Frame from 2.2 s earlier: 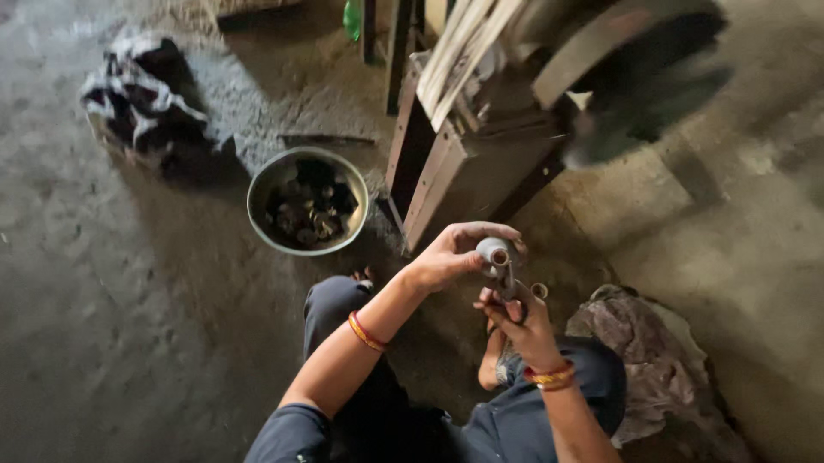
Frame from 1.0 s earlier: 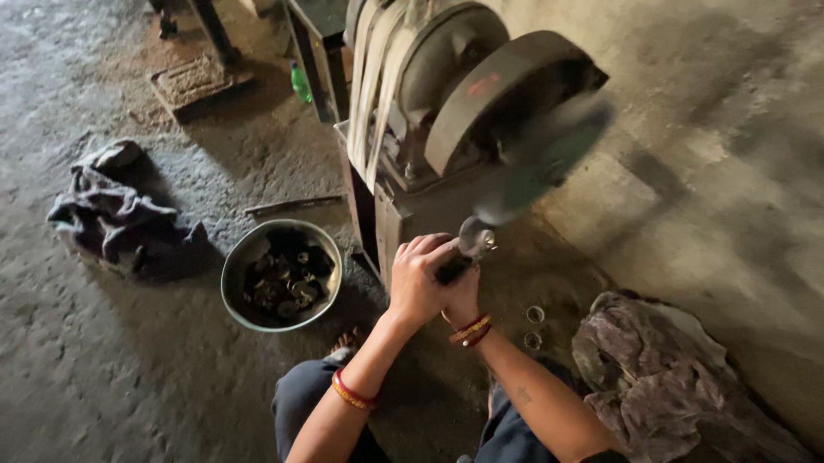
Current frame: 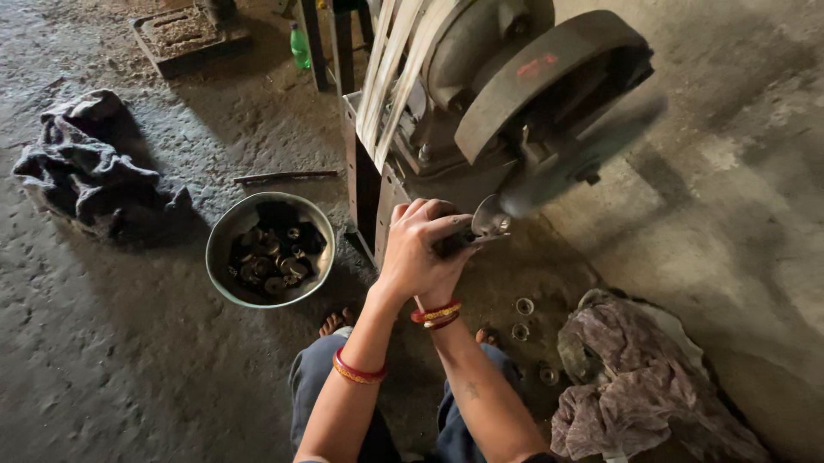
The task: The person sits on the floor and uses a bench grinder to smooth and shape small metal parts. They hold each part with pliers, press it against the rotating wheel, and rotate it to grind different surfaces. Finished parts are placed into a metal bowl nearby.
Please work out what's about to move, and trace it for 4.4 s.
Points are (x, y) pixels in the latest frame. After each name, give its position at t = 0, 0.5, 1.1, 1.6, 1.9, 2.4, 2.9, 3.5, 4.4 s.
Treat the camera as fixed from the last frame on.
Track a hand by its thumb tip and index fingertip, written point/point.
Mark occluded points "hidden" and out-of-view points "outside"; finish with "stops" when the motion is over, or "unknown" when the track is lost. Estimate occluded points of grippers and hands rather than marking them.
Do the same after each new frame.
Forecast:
bell-shaped metal part: (492, 217) (498, 219) (492, 227) (503, 225) (503, 225) (511, 223) (519, 222) (496, 226) (512, 227)
metal pliers: (463, 239) (469, 241) (463, 250) (479, 250) (479, 252) (487, 248) (495, 244) (469, 252) (489, 253)
left hand: (470, 252)/(469, 221) (477, 253)/(475, 223) (471, 264)/(471, 231) (478, 270)/(478, 233) (479, 272)/(479, 238) (485, 268)/(484, 236) (497, 262)/(491, 237) (472, 271)/(476, 235) (488, 274)/(486, 240)
right hand: (468, 246)/(449, 226) (476, 249)/(456, 227) (467, 255)/(451, 233) (480, 260)/(458, 232) (485, 266)/(458, 237) (482, 262)/(465, 241) (489, 259)/(472, 235) (478, 262)/(453, 235) (492, 264)/(468, 236)

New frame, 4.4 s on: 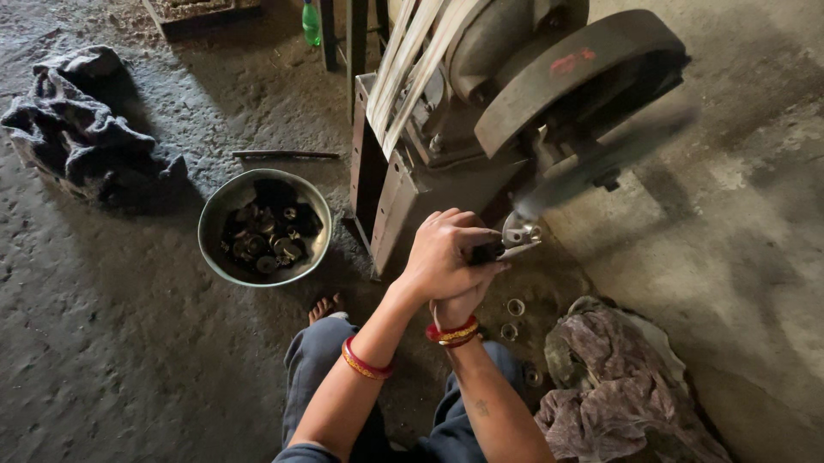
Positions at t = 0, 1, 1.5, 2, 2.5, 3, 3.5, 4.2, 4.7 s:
bell-shaped metal part: (521, 228) (512, 232) (518, 229) (504, 229) (516, 228) (521, 229) (510, 231) (518, 218) (530, 232)
metal pliers: (496, 251) (483, 256) (491, 254) (477, 254) (488, 253) (495, 251) (481, 256) (494, 245) (502, 258)
right hand: (495, 263)/(473, 232) (483, 266)/(471, 239) (494, 267)/(475, 237) (470, 262)/(465, 237) (495, 265)/(476, 235) (502, 266)/(480, 235) (469, 263)/(472, 238) (494, 254)/(471, 229) (509, 265)/(483, 236)

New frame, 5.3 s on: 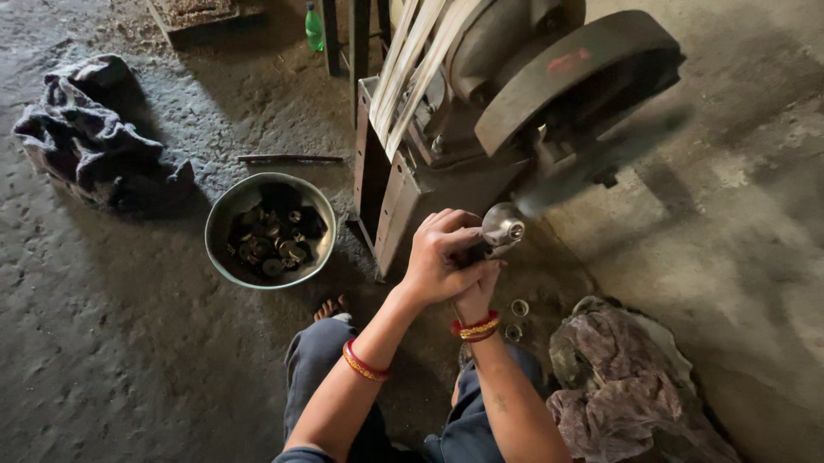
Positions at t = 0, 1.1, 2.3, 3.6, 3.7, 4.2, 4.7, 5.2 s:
bell-shaped metal part: (503, 225) (458, 263) (499, 222) (509, 226) (510, 224) (514, 224) (519, 237) (516, 225)
metal pliers: (478, 251) (461, 286) (490, 248) (497, 250) (497, 249) (498, 249) (501, 256) (500, 247)
left hand: (492, 268)/(487, 237) (433, 250)/(481, 235) (491, 242)/(491, 229) (495, 245)/(502, 229) (497, 244)/(502, 227) (501, 244)/(503, 228) (505, 253)/(510, 237) (500, 240)/(503, 224)
right hand: (475, 256)/(472, 236) (432, 282)/(437, 269) (470, 239)/(466, 240) (473, 246)/(474, 234) (473, 244)/(473, 232) (475, 243)/(475, 230) (476, 249)/(479, 235) (478, 240)/(473, 227)

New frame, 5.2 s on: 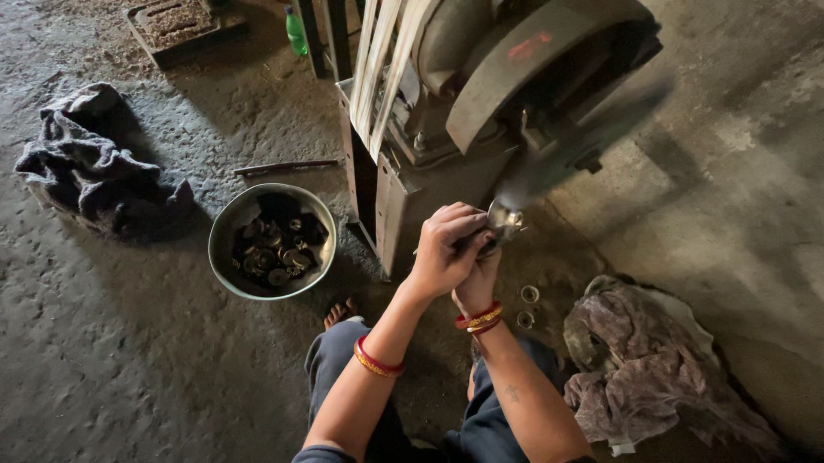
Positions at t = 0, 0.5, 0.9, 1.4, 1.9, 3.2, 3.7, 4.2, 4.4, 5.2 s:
bell-shaped metal part: (506, 217) (507, 228) (505, 218) (504, 224) (491, 225) (502, 227) (502, 225) (507, 220) stops
metal pliers: (492, 242) (489, 253) (491, 244) (487, 251) (476, 251) (485, 252) (486, 251) (491, 246) stops
left hand: (488, 236)/(489, 220) (486, 247)/(487, 230) (480, 235)/(484, 219) (479, 239)/(483, 224) (470, 244)/(475, 229) (479, 243)/(481, 227) (483, 239)/(485, 226) stops

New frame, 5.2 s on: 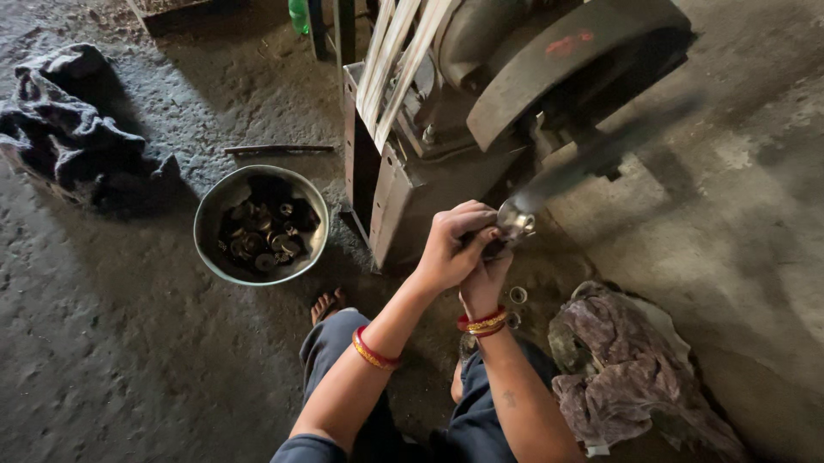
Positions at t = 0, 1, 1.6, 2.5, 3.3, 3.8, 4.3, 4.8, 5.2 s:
left hand: (495, 230)/(499, 217) (501, 241)/(502, 229) (502, 233)/(504, 221) (490, 235)/(495, 219) (497, 230)/(500, 215) (500, 225)/(504, 213) (482, 238)/(488, 223) (491, 248)/(496, 233) (494, 246)/(500, 232)

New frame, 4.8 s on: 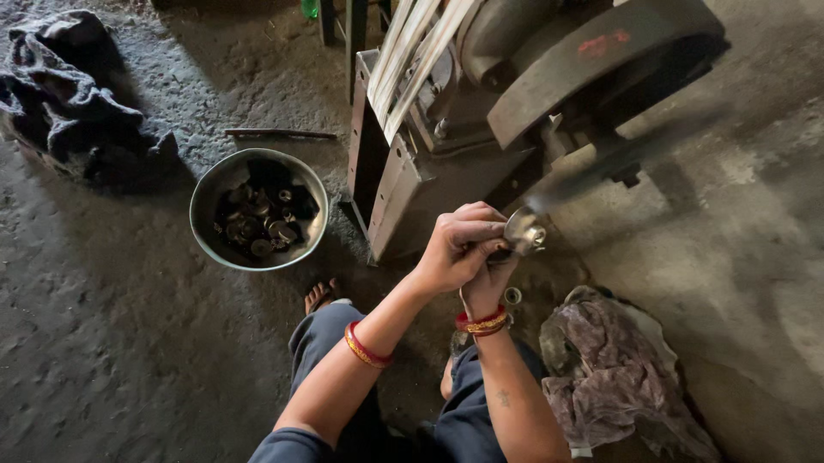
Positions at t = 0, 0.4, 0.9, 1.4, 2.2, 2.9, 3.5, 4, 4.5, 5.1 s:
bell-shaped metal part: (525, 230) (531, 231) (535, 227) (515, 220) (527, 221) (534, 217) (510, 241) (464, 260) (463, 238) (445, 206)
metal pliers: (502, 255) (508, 253) (516, 246) (496, 245) (508, 246) (517, 241) (494, 260) (473, 281) (458, 263) (460, 244)
left hand: (502, 246)/(509, 232) (505, 245)/(512, 231) (512, 233)/(515, 222) (492, 235)/(502, 220) (504, 234)/(512, 219) (515, 224)/(518, 213) (489, 251)/(500, 245) (456, 238)/(468, 238) (446, 221)/(452, 225) (425, 204)/(432, 208)
right hand: (484, 237)/(487, 223) (489, 241)/(490, 224) (494, 239)/(491, 224) (473, 234)/(479, 221) (484, 238)/(486, 225) (484, 239)/(495, 228) (478, 249)/(493, 233) (447, 255)/(452, 252) (436, 255)/(434, 245) (435, 248)/(438, 244)

